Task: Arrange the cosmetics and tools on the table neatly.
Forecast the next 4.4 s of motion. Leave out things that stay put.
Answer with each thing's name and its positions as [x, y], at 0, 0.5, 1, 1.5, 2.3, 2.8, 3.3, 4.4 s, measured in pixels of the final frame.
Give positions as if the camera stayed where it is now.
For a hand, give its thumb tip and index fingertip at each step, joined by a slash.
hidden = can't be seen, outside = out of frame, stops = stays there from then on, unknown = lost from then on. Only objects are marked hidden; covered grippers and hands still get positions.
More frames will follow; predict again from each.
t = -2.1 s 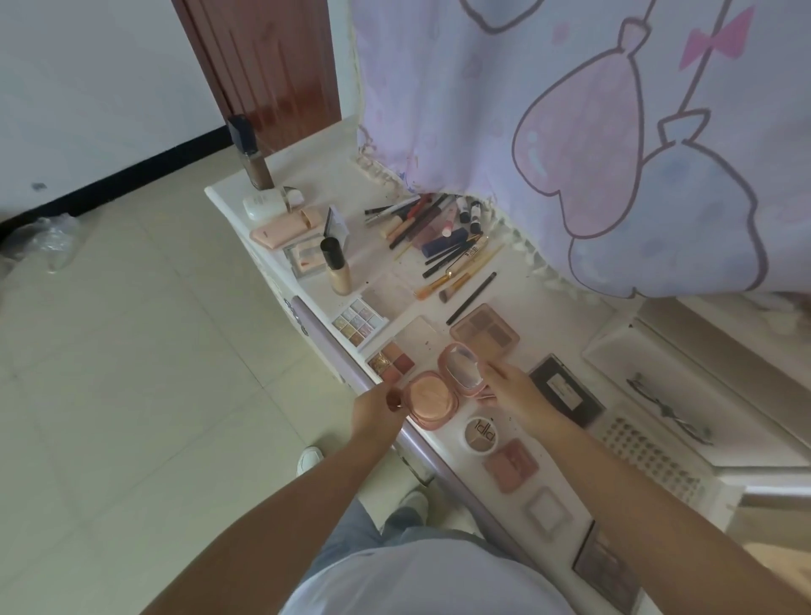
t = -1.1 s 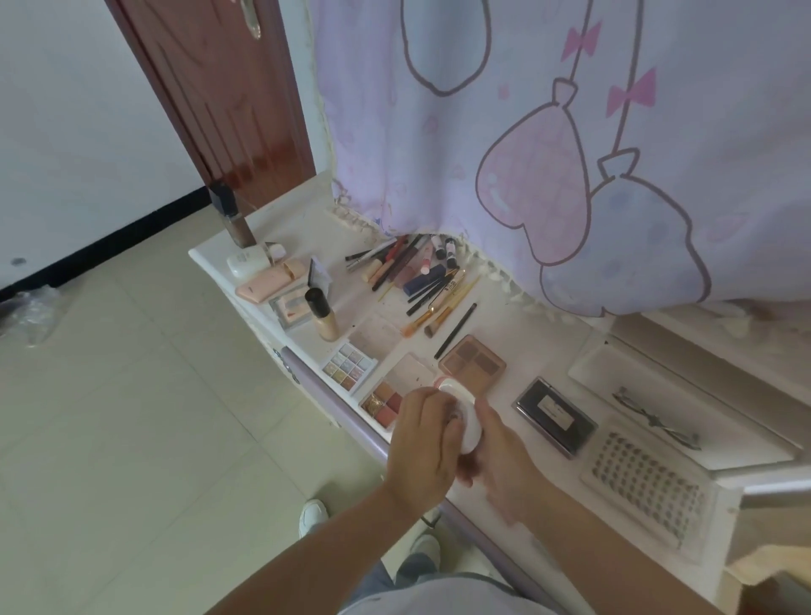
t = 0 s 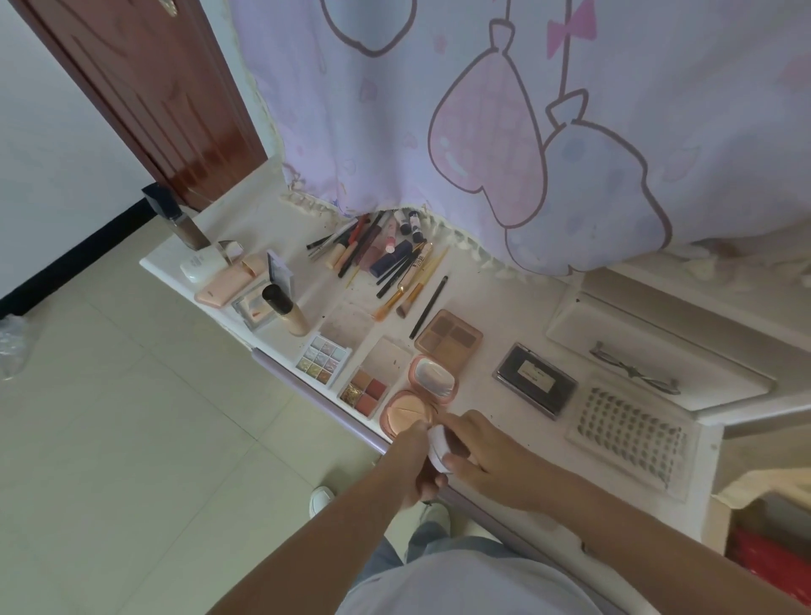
round white concealer pot: [436, 449] [453, 453] stops
round concealer lid with lettering: [445, 448] [469, 452] [474, 439] [473, 418] [476, 422] stops
pink square blush compact: [501, 466] [501, 466] [501, 466] [501, 466] [513, 417] [518, 353] [511, 334] [618, 419]
left hand: [428, 429]/[452, 452] [431, 431]/[465, 460] [433, 466]/[439, 466] [424, 468]/[429, 460] [498, 460]/[521, 403] [491, 407]/[511, 318] [503, 370]/[487, 297] [691, 461]/[590, 364]
right hand: [447, 458]/[428, 411] [461, 465]/[448, 430] [466, 459]/[456, 422] [485, 437]/[469, 397] [519, 455]/[496, 397] [509, 395]/[526, 327] [539, 329]/[534, 308] [605, 423]/[581, 382]

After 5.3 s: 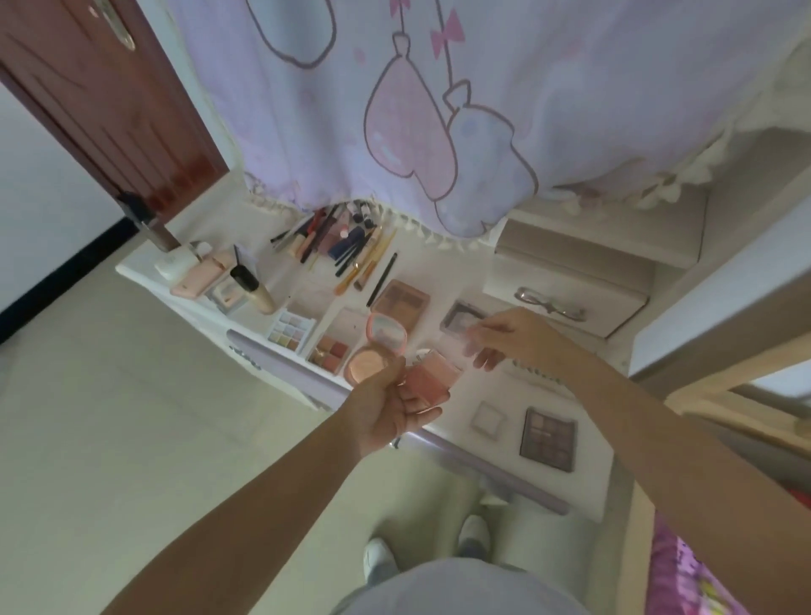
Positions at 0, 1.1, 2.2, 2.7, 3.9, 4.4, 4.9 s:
pink square blush compact: [431, 378] [447, 407] stops
small clear square compact: [489, 420] [484, 419] [482, 295] [482, 304] [494, 426] [509, 424] [509, 424]
left hand: [409, 359]/[432, 371] [418, 426]/[423, 423] [467, 315]/[476, 281] [470, 342]/[473, 287] [474, 452]/[471, 445] [467, 459]/[473, 455] [558, 462]/[534, 401]
right hand: [466, 332]/[460, 345] [477, 419]/[487, 396] [477, 327]/[477, 299] [476, 321]/[470, 297] [505, 399]/[501, 413] [558, 508]/[548, 444] [567, 458]/[541, 414]

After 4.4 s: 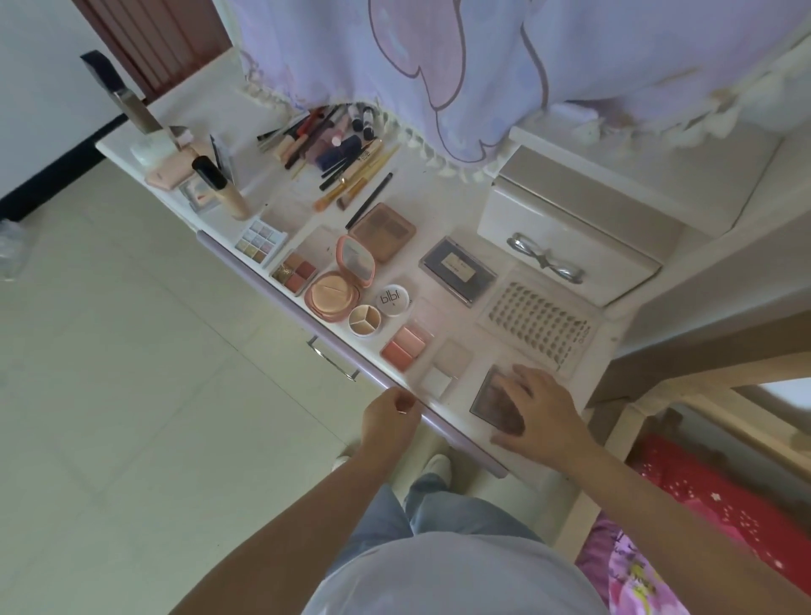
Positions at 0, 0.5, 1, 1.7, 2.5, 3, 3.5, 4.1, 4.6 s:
dark nine-pan eyeshadow palette: [499, 402] [507, 396] [536, 345] [496, 410] [492, 421] stops
clear false eyelash case: [540, 322] [540, 322] [540, 322] [540, 322] [540, 322] [540, 322] [541, 325] [647, 312] [699, 180]
left hand: [413, 404]/[420, 401] [489, 428]/[488, 358] [481, 354]/[504, 300] [453, 425]/[466, 390] [465, 434]/[455, 421] [448, 403]/[452, 391] [458, 369]/[464, 355] [621, 319]/[645, 213] [669, 81]/[696, 45]
right hand: [495, 469]/[505, 405] [500, 426]/[491, 374] [529, 367]/[496, 313] [538, 351]/[518, 361] [537, 366]/[521, 373] [559, 339]/[561, 324] [538, 375]/[560, 313] [668, 382]/[656, 286] [730, 187]/[648, 126]

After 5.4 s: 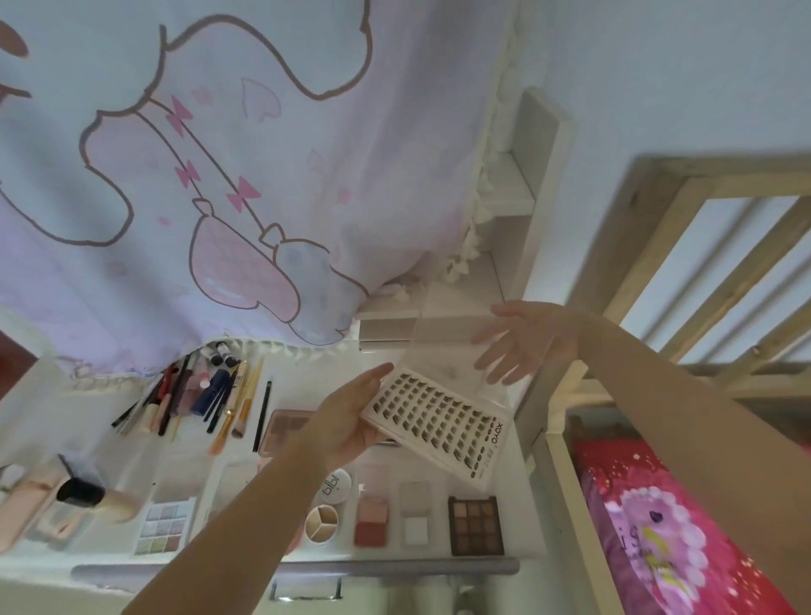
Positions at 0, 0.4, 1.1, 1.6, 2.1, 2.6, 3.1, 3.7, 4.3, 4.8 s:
clear false eyelash case: [440, 424] [454, 398] [459, 441] [448, 448] stops
black rectangular powder compact: [371, 424] [371, 424] [371, 424] [371, 424] [355, 421] [312, 375] [279, 313] [288, 352] [279, 342] [285, 367]
left hand: [398, 385]/[409, 373] [423, 391]/[427, 378] [425, 432]/[432, 434] [405, 415]/[405, 410] [298, 432]/[303, 413] [285, 391]/[295, 370] [257, 327]/[261, 303] [279, 368]/[278, 342] [296, 362]/[284, 335] [285, 389]/[279, 341]
right hand: [478, 323]/[470, 354] [512, 324]/[498, 326] [503, 379]/[498, 383] [500, 370]/[498, 362] [365, 437]/[352, 399] [314, 408]/[310, 351] [286, 311]/[293, 307] [308, 377]/[312, 355] [295, 354]/[306, 354] [310, 352]/[328, 375]

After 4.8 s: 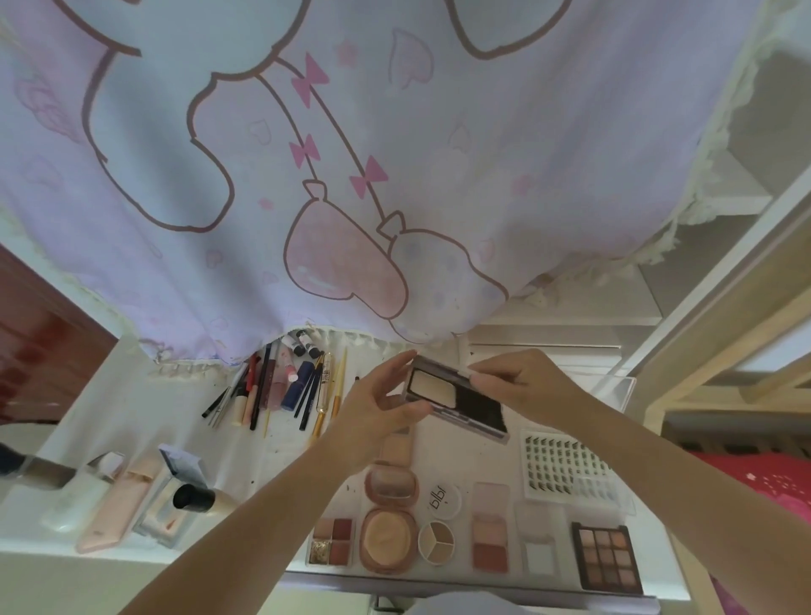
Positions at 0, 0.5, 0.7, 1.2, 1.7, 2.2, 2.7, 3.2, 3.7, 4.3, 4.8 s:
black rectangular powder compact: [456, 398] [455, 422] [465, 434] [474, 441] [471, 434] stops
brown four-pan contour palette: [395, 448] [395, 448] [395, 448] [395, 448] [395, 448] [383, 434] [358, 346] [359, 237] [384, 194] [377, 342] [391, 425]
left hand: [424, 410]/[417, 354] [437, 443]/[428, 393] [443, 453]/[435, 410] [443, 452]/[441, 429] [371, 424]/[369, 416] [319, 436]/[317, 420] [350, 360]/[345, 317] [367, 236]/[350, 209] [377, 210]/[349, 186] [352, 384]/[357, 328] [380, 449]/[378, 418]
right hand: [461, 372]/[471, 395] [471, 383]/[470, 383] [483, 399]/[479, 395] [492, 402]/[478, 401] [436, 416]/[444, 420] [383, 463]/[378, 411] [358, 362]/[347, 337] [364, 234]/[364, 238] [374, 181]/[376, 195] [380, 250]/[386, 287] [407, 365]/[407, 371]

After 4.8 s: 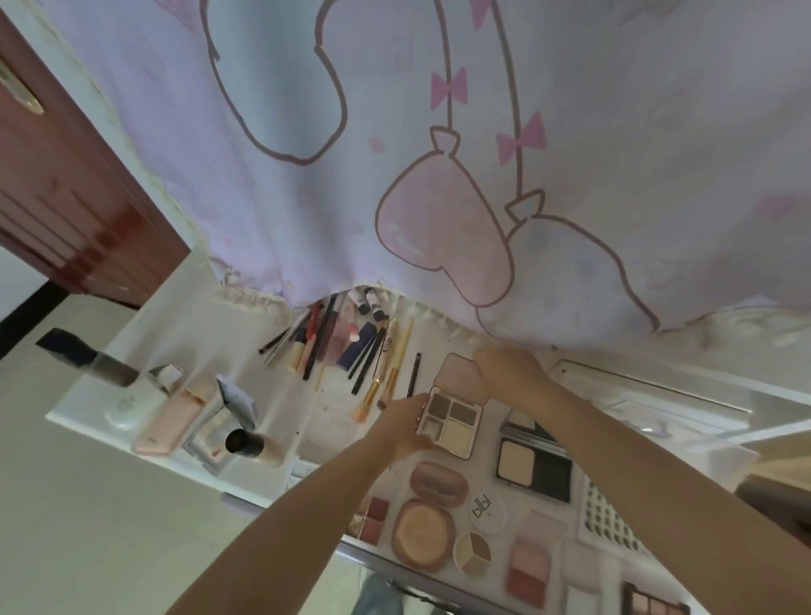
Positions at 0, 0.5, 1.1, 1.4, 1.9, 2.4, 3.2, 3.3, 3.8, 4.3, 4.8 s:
brown four-pan contour palette: [451, 420] [458, 437] stops
slim gold cosmetic tube: [387, 353] [387, 353] [387, 353] [387, 353] [383, 347] [334, 309] [322, 167] [318, 161] [293, 157] [316, 204] [332, 243]
left hand: [436, 443]/[438, 408] [433, 452]/[431, 415] [363, 412]/[365, 393] [268, 404]/[270, 382] [261, 342]/[278, 322] [282, 305]/[299, 275] [269, 155]/[241, 182] [266, 149]/[239, 173] [259, 162]/[241, 183] [270, 197]/[262, 207] [285, 236]/[278, 246]
right hand: [485, 363]/[481, 368] [490, 375]/[483, 374] [439, 373]/[440, 375] [383, 361]/[390, 375] [366, 366]/[385, 362] [358, 300]/[348, 313] [337, 109]/[332, 163] [337, 124]/[316, 151] [280, 153]/[242, 116] [307, 185]/[304, 191] [343, 243]/[324, 244]

